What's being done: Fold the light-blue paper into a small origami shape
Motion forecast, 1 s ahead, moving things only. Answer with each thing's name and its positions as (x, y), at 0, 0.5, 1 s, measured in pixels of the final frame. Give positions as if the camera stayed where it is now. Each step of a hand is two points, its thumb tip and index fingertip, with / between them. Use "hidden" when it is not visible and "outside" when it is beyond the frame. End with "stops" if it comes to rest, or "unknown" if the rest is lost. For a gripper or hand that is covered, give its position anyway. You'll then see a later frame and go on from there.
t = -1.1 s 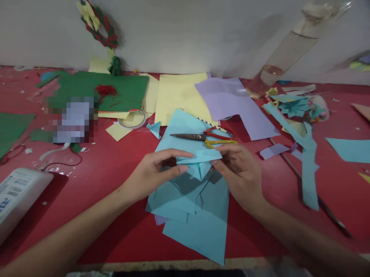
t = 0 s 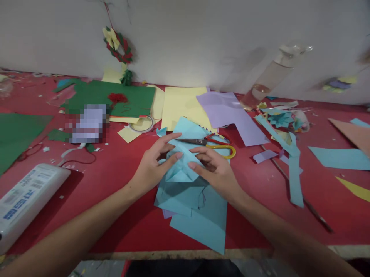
folded light-blue origami paper: (183, 162) (194, 156) (195, 160)
left hand: (182, 153)/(181, 136) (190, 161)/(189, 154) (192, 163)/(191, 148)
right hand: (191, 163)/(192, 153) (203, 157)/(206, 155) (195, 166)/(194, 154)

